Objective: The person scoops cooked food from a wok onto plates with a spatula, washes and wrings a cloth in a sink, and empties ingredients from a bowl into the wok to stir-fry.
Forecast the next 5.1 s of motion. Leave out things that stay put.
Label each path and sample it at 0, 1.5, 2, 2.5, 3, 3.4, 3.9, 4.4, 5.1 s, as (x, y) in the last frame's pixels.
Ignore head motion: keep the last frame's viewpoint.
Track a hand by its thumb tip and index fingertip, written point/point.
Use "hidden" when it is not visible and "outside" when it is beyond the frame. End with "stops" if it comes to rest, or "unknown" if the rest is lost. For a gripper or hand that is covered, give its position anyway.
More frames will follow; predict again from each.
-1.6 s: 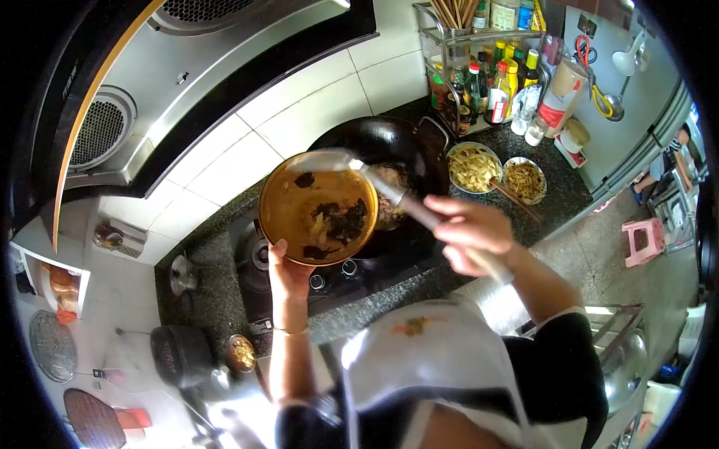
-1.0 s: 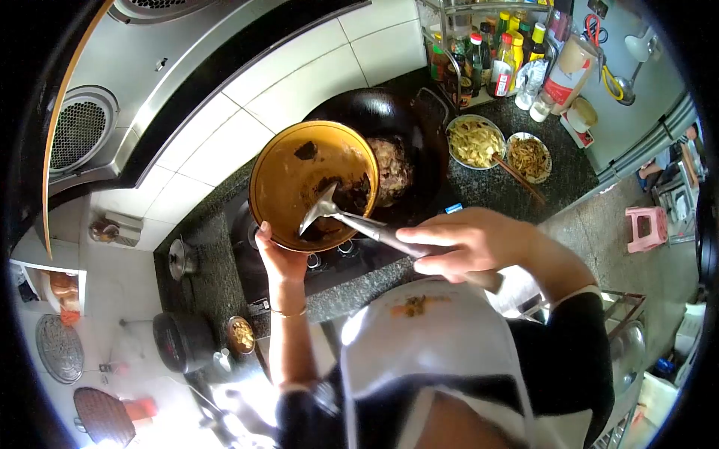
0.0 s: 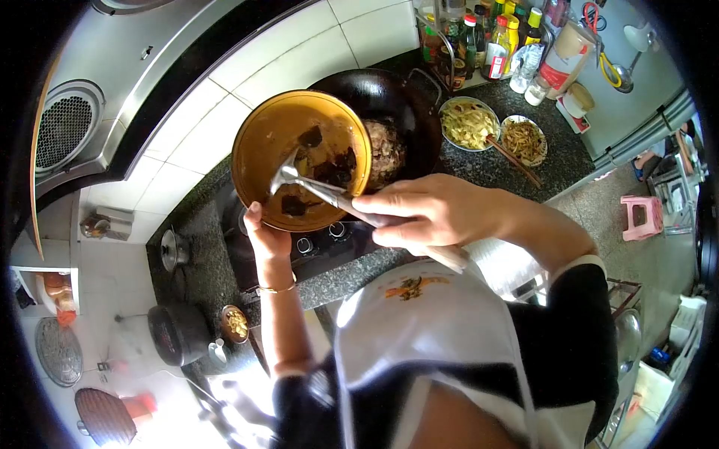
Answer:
large brown bowl: (301, 161) (327, 133) (329, 131) (331, 127) (327, 128) (301, 136) (266, 158) (204, 299) (234, 366)
metal spatula with wooden handle: (351, 205) (390, 155) (419, 164) (406, 179) (424, 183) (439, 179) (412, 194) (397, 188) (397, 188)
left hand: (254, 203)/(263, 175) (291, 143)/(276, 127) (300, 132)/(282, 122) (314, 125)/(281, 118) (301, 125)/(271, 122) (262, 145)/(251, 144) (222, 188)/(239, 167) (195, 336)/(199, 313) (229, 397)/(232, 385)
right hand: (391, 244)/(360, 208) (421, 173)/(410, 166) (457, 190)/(440, 178) (436, 214)/(425, 197) (465, 225)/(453, 211) (469, 205)/(465, 197) (434, 239)/(426, 231) (351, 265)/(347, 246) (333, 240)/(343, 222)

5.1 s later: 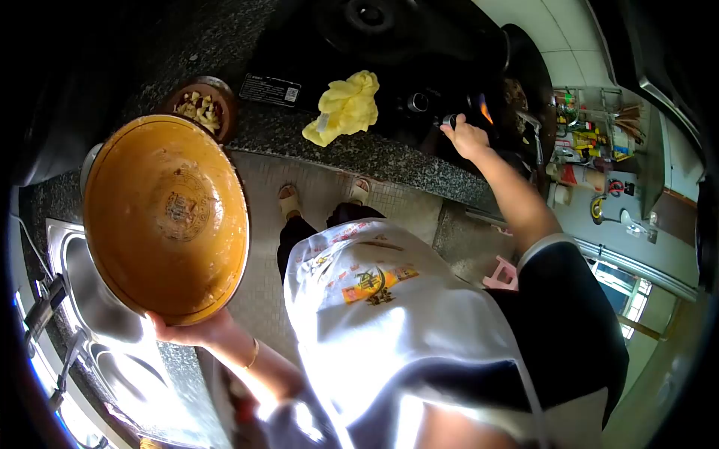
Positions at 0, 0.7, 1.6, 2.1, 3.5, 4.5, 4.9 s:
large brown bowl: (166, 219) (195, 219) (332, 110) (307, 82) hidden hidden hidden
yellow cloth: (343, 108) (331, 108) (386, 152) (377, 167) (141, 386) (119, 361) (132, 388)
white patterned plate: hidden hidden hidden hidden (135, 360) (116, 397) (136, 421)
left hand: (144, 312)/(138, 270) (156, 299)/(162, 254) (276, 126)/(287, 113) (260, 120)/(267, 103) (148, 375)/(144, 367) (123, 415)/(116, 412) (144, 425)/(142, 424)
right hand: (442, 127)/(460, 123) (343, 110)/(348, 88) (413, 149)/(397, 129) (414, 160)/(384, 148) (124, 402)/(125, 400) (100, 380)/(97, 372) (119, 400)/(117, 397)

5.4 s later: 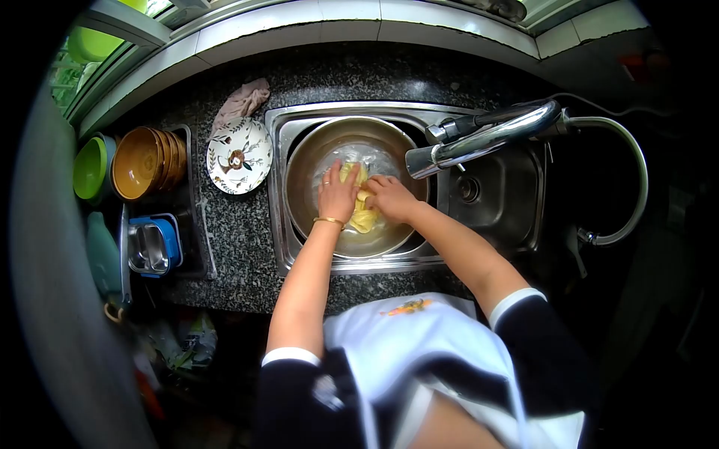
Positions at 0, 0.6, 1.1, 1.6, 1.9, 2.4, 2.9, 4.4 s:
yellow cloth: (359, 200) (377, 183) (367, 192) (374, 199) (378, 204) (388, 195) (383, 189) (382, 199)
left hand: (349, 182)/(346, 168) (417, 195)/(411, 183) (345, 160)/(336, 165) (408, 196)/(401, 198) (365, 178)/(363, 177) (369, 200)/(372, 195) (347, 177)/(346, 177) (421, 218)/(415, 216)
right hand: (377, 203)/(371, 201) (384, 157)/(371, 169) (390, 179)/(381, 181) (382, 175)/(372, 176) (387, 181)/(379, 184) (408, 200)/(404, 194) (442, 178)/(438, 177) (380, 175)/(367, 178)

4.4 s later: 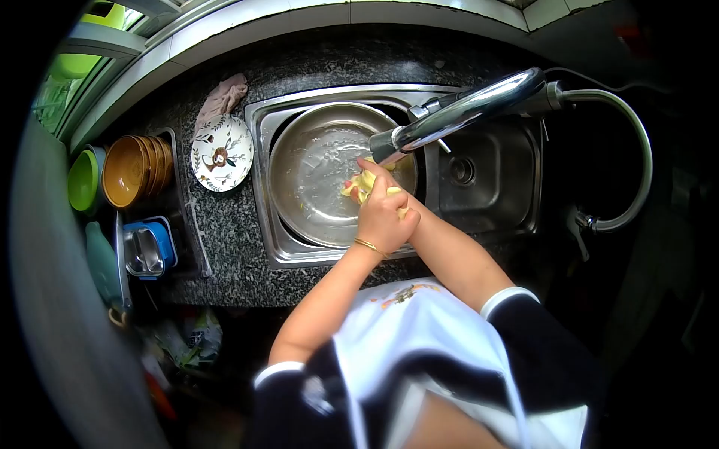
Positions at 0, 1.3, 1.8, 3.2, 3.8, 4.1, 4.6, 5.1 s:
yellow cloth: (365, 186) hidden (367, 224) (350, 198) (365, 215) (360, 205) (362, 181) hidden
left hand: (405, 205)/(399, 203) (388, 171)/(382, 166) (365, 218)/(370, 193) (296, 241)/(290, 236) (336, 210)/(338, 185) (327, 183)/(358, 161) (394, 193)/(392, 178) (358, 156)/(359, 164)
right hand: (364, 161)/(351, 165) (357, 166)/(351, 173) (389, 221)/(373, 202) (402, 214)/(402, 200) (404, 237)/(400, 231) (397, 183)/(366, 188) (348, 220)/(351, 212) (340, 203)/(344, 192)

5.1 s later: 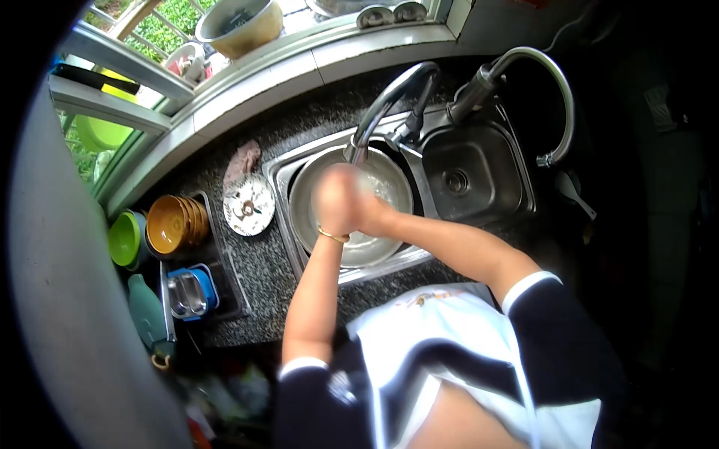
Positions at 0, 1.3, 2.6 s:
yellow cloth: hidden (448, 202) (385, 233)
stainless steel basin: (351, 207) (313, 194) (351, 203)
left hand: (346, 166)/(349, 173) (309, 232)/(309, 237) (373, 222)/(380, 221)
right hand: (344, 211)/(346, 204) (427, 209)/(429, 211) (394, 219)/(393, 217)

